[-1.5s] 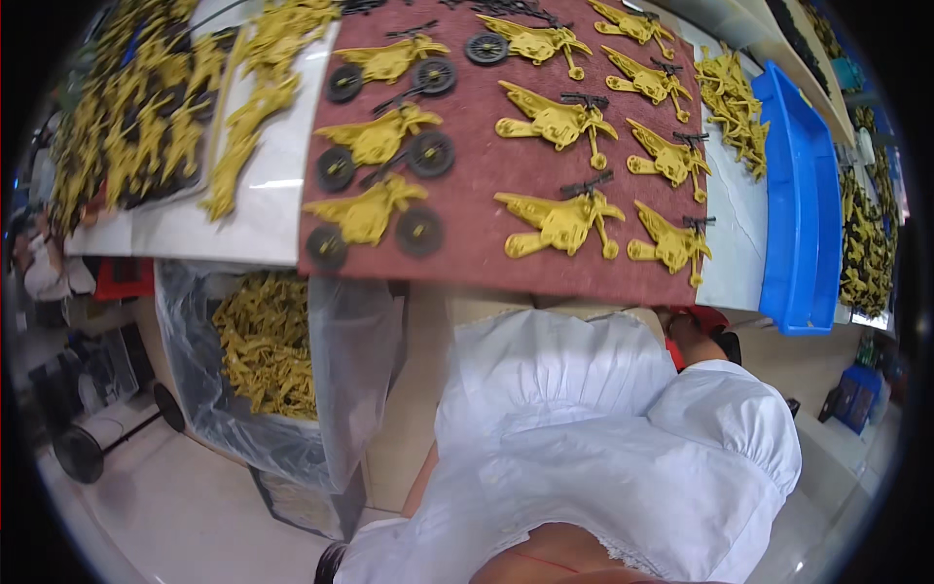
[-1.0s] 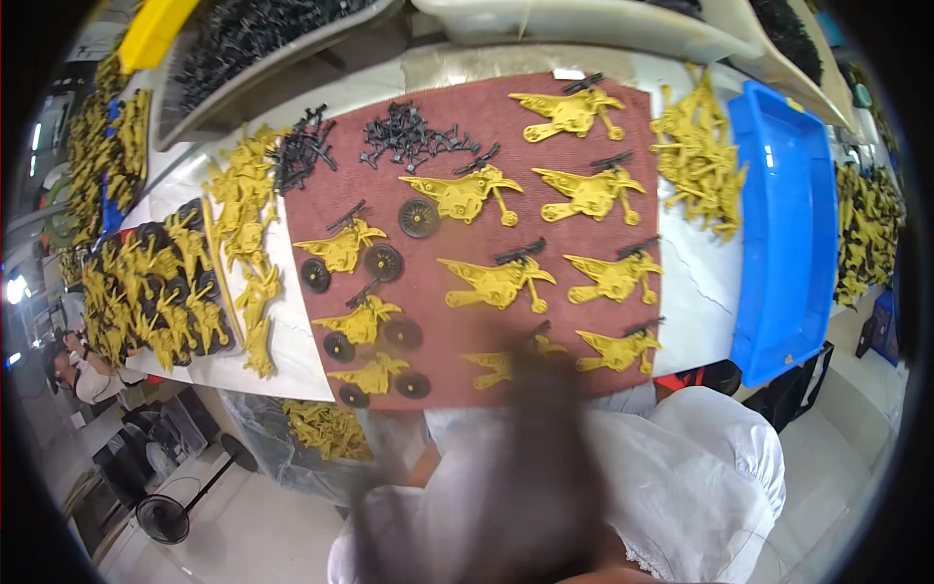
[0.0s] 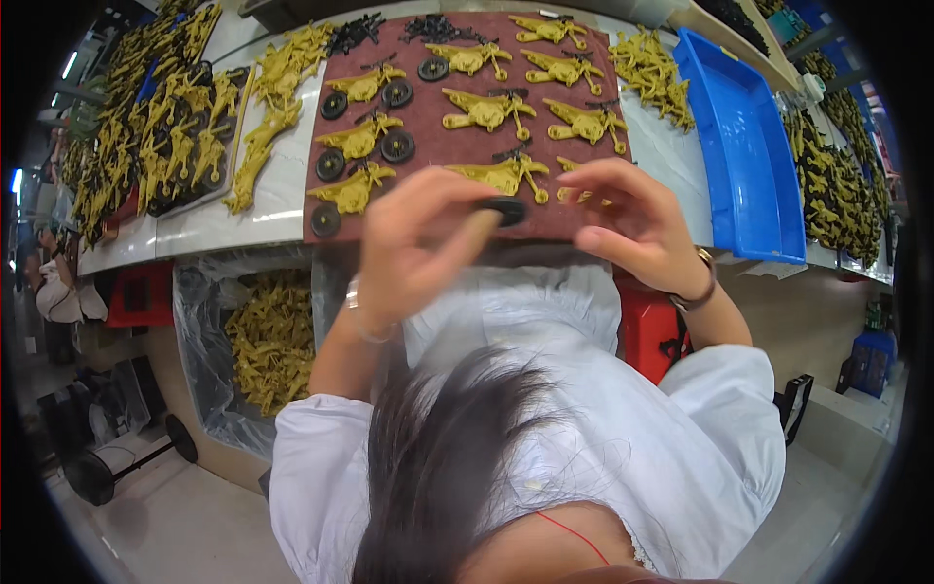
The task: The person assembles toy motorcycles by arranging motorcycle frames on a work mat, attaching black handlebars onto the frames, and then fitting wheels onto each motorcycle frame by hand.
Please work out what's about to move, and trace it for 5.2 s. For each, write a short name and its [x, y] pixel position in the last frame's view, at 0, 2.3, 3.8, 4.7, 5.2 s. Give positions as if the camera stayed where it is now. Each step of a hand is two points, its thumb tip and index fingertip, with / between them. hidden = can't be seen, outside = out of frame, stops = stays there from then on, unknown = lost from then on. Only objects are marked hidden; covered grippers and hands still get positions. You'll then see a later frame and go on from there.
black toy wheel: [499, 210] [502, 73] stops

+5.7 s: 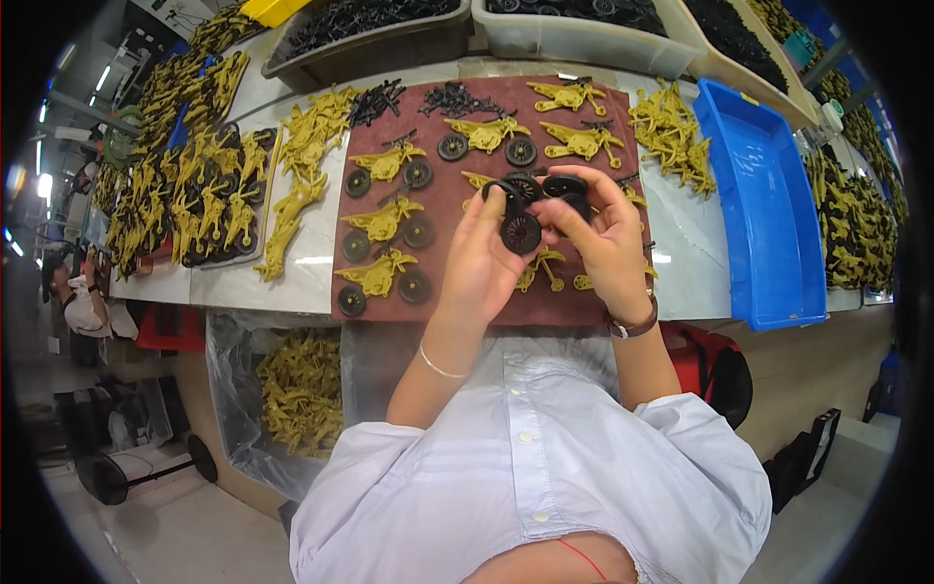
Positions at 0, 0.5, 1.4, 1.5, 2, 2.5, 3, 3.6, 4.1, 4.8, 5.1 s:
black toy wheel: hidden [509, 196] [466, 204] stops
black toy wheel: hidden hidden hidden hidden hidden hidden [487, 275] [450, 270] stops
black toy wheel: [520, 232] [402, 218] [474, 272] [468, 274] [470, 272] [469, 266] [418, 274] [423, 277] [421, 273] [525, 301] [525, 299]
yellow toy motorcycle frame: [537, 266] [537, 266] [537, 266] [537, 266] [537, 266] [537, 266] [509, 270] [515, 267] [502, 262] [496, 256] [496, 256]
left hand: [488, 191]/[519, 180] [380, 223]/[388, 202] [463, 279]/[462, 261] [457, 281]/[456, 264] [457, 277]/[456, 260] [458, 272]/[455, 255] [427, 269]/[425, 256] [433, 274]/[424, 257] [431, 271]/[424, 251] [522, 299]/[523, 283] [524, 297]/[526, 277]
right hand: [552, 203]/[553, 171] [505, 200]/[513, 175] [492, 220]/[474, 199] [492, 216]/[474, 196] [498, 216]/[478, 196] [490, 224]/[475, 203] [504, 270]/[499, 258] [553, 286]/[555, 270] [539, 300]/[542, 296] [557, 211]/[544, 161] [542, 222]/[530, 177]

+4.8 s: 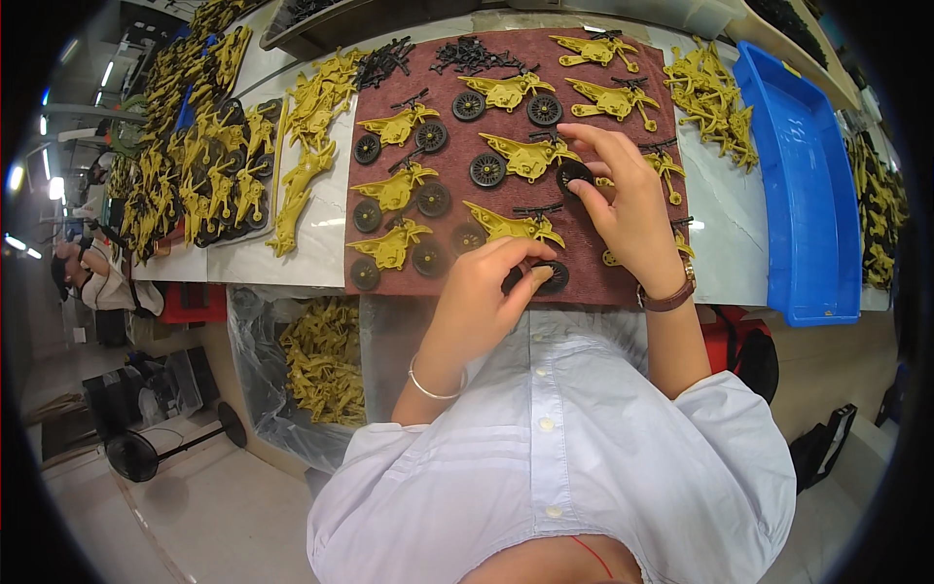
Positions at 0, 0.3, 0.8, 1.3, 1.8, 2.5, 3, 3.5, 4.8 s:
left hand: [546, 274]/[548, 256] [549, 272]/[551, 249] [535, 238]/[531, 211] [576, 273]/[591, 231] [587, 291]/[605, 245] [504, 239]/[503, 209] [491, 231]/[490, 207] [496, 229]/[496, 208] [503, 138]/[530, 130]
right hand: [585, 178]/[570, 122] [569, 188]/[555, 138] [577, 203]/[580, 179] [614, 276]/[610, 235] [619, 261]/[626, 239] outside outside outside [564, 152]/[575, 114]

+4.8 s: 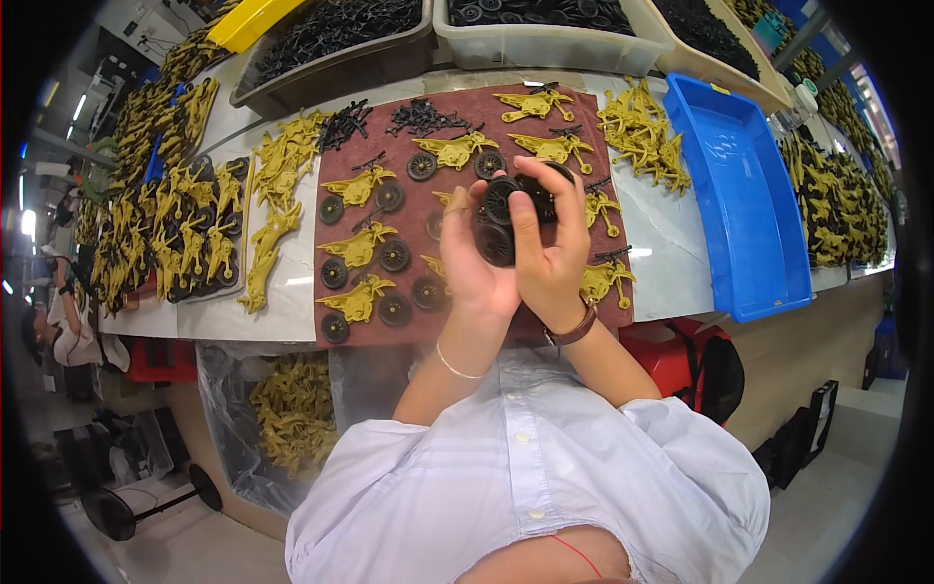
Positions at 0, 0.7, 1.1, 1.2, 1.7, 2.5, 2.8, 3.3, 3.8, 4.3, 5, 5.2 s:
black toy wheel: hidden [541, 246] [561, 236] [538, 225] [547, 224] stops
black toy wheel: hidden [590, 225] [666, 242] [677, 253] [639, 309] [625, 301] stops
black toy wheel: hidden [628, 214] [682, 223] [691, 234] [664, 320] [659, 311] [661, 237] [617, 224] stops
black toy wheel: hidden hidden hidden hidden hidden hidden hidden [648, 219] [621, 169] [584, 164] [587, 168] hidden
black toy wheel: hidden hidden hidden hidden hidden hidden hidden hidden hidden [493, 132] [507, 143] [516, 143]
black toy wheel: hidden hidden hidden hidden hidden hidden hidden hidden hidden [471, 154] [476, 169] [480, 170]
left hand: [454, 195]/[477, 185] [543, 227]/[549, 216] [549, 248]/[541, 233] [525, 229]/[518, 216] [539, 220]/[536, 206] [543, 212]/[539, 195] [562, 234]/[552, 204] [571, 223]/[557, 203] [570, 193]/[557, 169] [480, 105]/[505, 114] [503, 129]/[515, 125] [502, 135]/[518, 125]
right hand: [508, 204]/[516, 169] [602, 211]/[614, 184] [675, 231]/[676, 199] [685, 240]/[689, 210] [635, 320]/[631, 296] [630, 305]/[636, 289] [654, 241]/[655, 209] [619, 224]/[617, 211] [622, 174]/[625, 140] [584, 160]/[579, 146] [558, 139]/[559, 128] [521, 138]/[519, 124]

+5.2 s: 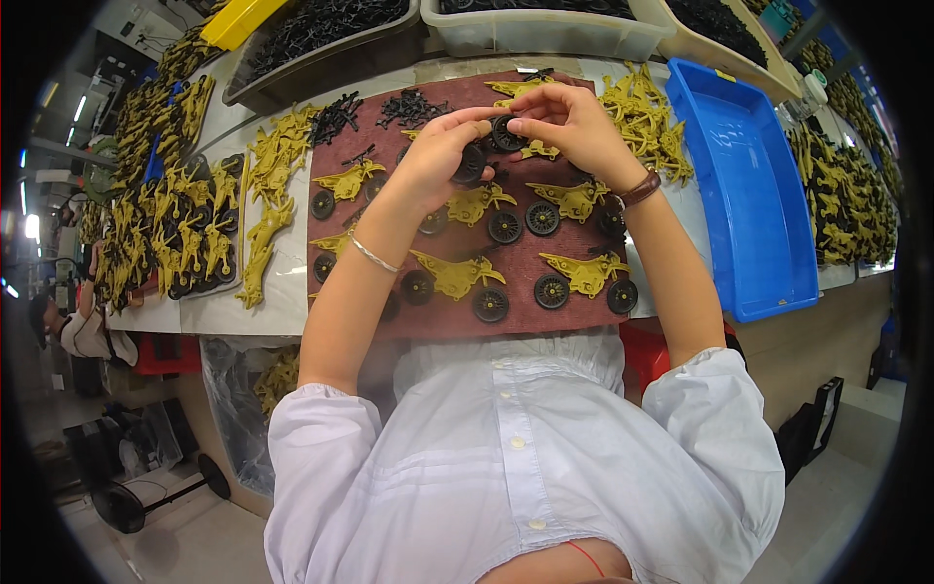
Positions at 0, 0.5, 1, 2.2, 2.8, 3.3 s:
black toy wheel: [506, 133] [518, 140] [519, 156] stops
black toy wheel: [468, 162] [463, 111] [502, 106] stops
left hand: [492, 125]/[509, 114] [459, 102]/[462, 91] [495, 99]/[495, 91] [476, 64]/[496, 76] [505, 146]/[500, 134] [505, 154]/[493, 144]
right hand: [511, 128]/[511, 113] [515, 124]/[510, 119] [516, 146]/[511, 138] [508, 145]/[507, 136] [549, 145]/[549, 128] [556, 160]/[561, 148]

